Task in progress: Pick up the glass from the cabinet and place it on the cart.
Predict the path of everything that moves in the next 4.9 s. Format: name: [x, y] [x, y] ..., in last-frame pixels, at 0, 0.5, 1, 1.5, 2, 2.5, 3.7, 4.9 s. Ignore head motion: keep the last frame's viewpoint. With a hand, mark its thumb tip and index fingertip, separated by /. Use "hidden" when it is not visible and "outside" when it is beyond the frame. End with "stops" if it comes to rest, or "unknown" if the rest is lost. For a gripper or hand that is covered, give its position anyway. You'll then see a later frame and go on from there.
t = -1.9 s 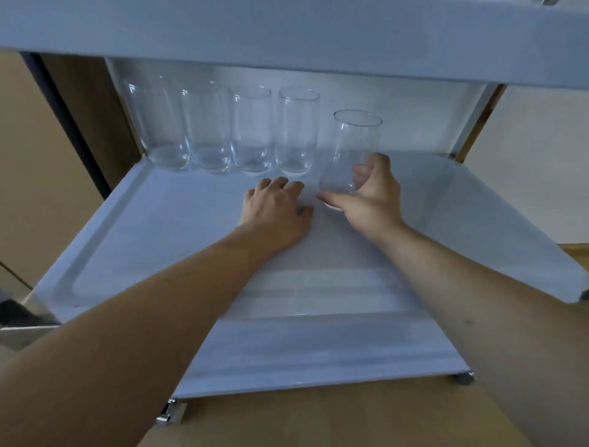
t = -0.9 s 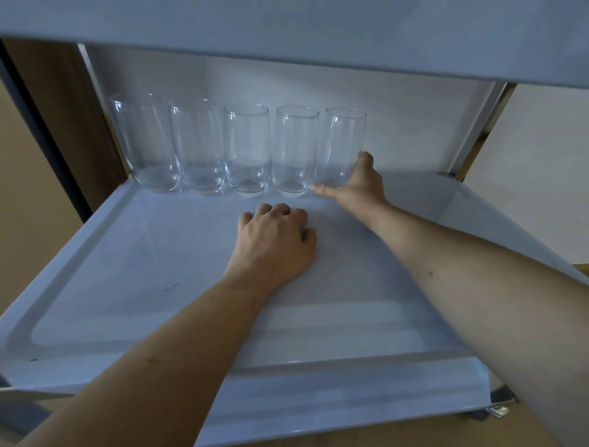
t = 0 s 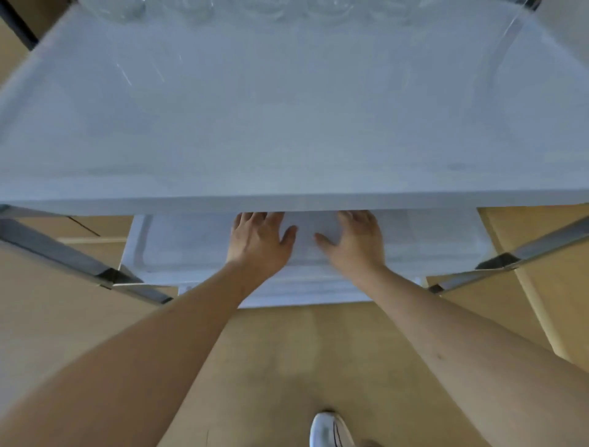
left hand: [292, 228]/[280, 212] [310, 293]/[289, 227] unknown
right hand: [315, 234]/[335, 213] [371, 295]/[405, 237] unknown

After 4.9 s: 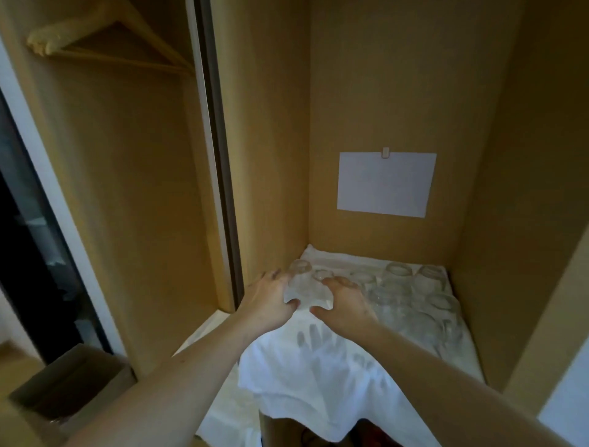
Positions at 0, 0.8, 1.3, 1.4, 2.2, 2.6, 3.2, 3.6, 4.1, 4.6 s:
tall clear glass: [429, 280] hidden hidden hidden hidden [423, 231] [432, 237] [556, 250] outside hidden
clear glass mug with handle: [398, 276] [398, 276] [398, 276] [407, 273] [399, 250] [373, 223] [351, 223] [426, 226] outside hidden
left hand: [300, 299]/[297, 276] [394, 268]/[388, 248] [407, 276]/[406, 257] [407, 281]/[407, 260] [405, 259]/[404, 241] [381, 220]/[366, 206] [351, 229]/[357, 222] [427, 233]/[425, 220] outside unknown
right hand: [311, 305]/[323, 279] [403, 275]/[417, 265] [417, 284]/[425, 268] [416, 286]/[424, 271] [417, 277]/[429, 265] [408, 237]/[437, 233] [412, 240]/[468, 241] [512, 271]/outside unknown

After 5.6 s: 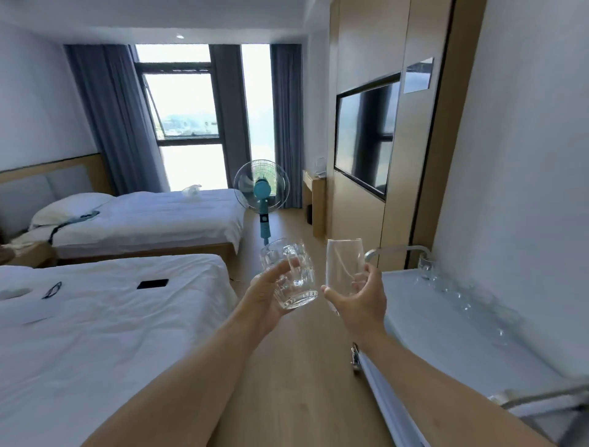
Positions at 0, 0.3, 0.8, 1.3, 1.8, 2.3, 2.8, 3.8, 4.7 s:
tall clear glass: [345, 271] [358, 274] [385, 269] [416, 262] [460, 276] [504, 293] [546, 318] [581, 332] [571, 338]
clear glass mug with handle: [290, 273] [306, 275] [342, 269] [380, 262] [424, 276] [469, 288] [508, 317] [543, 357] [530, 355]
left hand: [304, 266]/[302, 263] [317, 264]/[313, 264] [357, 262]/[351, 260] [394, 260]/[380, 250] [434, 276]/[424, 262] [464, 286]/[475, 266] [499, 312]/[513, 289] [536, 354]/[563, 332] [526, 355]/[545, 330]
right hand: [323, 284]/[360, 263] [336, 285]/[373, 270] [366, 276]/[399, 267] [398, 268]/[427, 263] [438, 278]/[474, 281] [477, 290]/[517, 301] [514, 310]/[567, 329] [546, 328]/outside [539, 333]/[588, 347]

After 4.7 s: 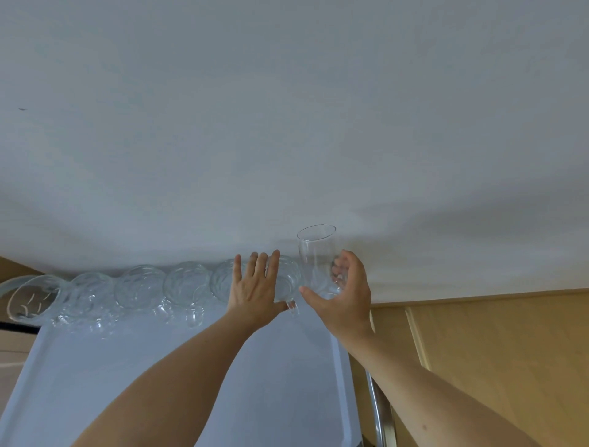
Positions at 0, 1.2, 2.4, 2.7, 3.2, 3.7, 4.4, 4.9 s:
tall clear glass: [319, 260] outside outside outside outside [225, 432] [254, 351] [256, 321]
left hand: [296, 301]/[271, 248] [127, 434]/[112, 366] outside outside outside/[188, 434] [211, 422]/[204, 400] [234, 369]/[233, 357] [233, 369]/[231, 362]
right hand: [300, 289]/[336, 254] outside/[162, 446] outside outside outside [216, 431]/[243, 405] [241, 353]/[268, 333] [243, 325]/[269, 306]

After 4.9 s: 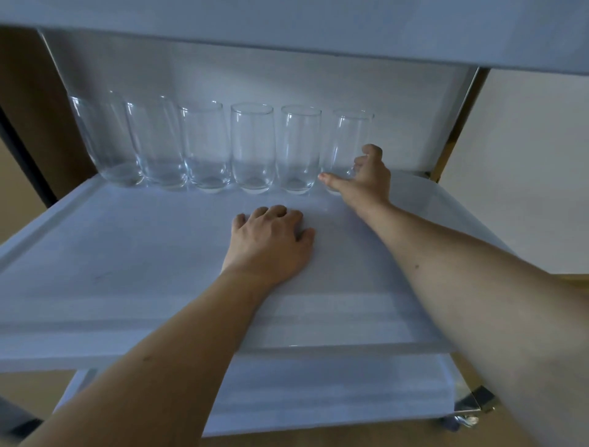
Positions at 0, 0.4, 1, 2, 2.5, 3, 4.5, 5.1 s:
left hand: [306, 226]/[294, 230] [307, 225]/[296, 226] [310, 228]/[293, 216] unknown
right hand: [318, 174]/[361, 149] [314, 176]/[358, 148] [319, 218]/[352, 192] unknown

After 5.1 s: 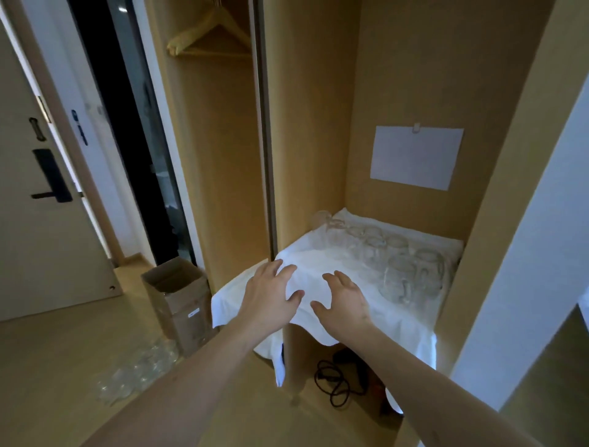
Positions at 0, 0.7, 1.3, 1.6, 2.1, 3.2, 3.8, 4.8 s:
clear glass mug with handle: [373, 240] [373, 240] [373, 240] [373, 240] [371, 237] [355, 147] [328, 153] [422, 240]
clear glass mug with handle: [397, 248] [397, 248] [397, 248] [397, 248] [398, 249] [410, 170] [388, 175] [469, 311]
left hand: [302, 285]/[294, 260] [351, 230]/[349, 216] [374, 220]/[372, 210] [379, 234]/[385, 224] [378, 236]/[380, 232] [355, 147]/[351, 145] [326, 148]/[333, 152] [420, 246]/[444, 233]
right hand: [313, 298]/[325, 272] [365, 242]/[376, 229] [386, 230]/[399, 222] [379, 238]/[396, 233] [381, 243]/[398, 239] [408, 167]/[409, 168] [371, 172]/[377, 177] [425, 290]/[447, 288]

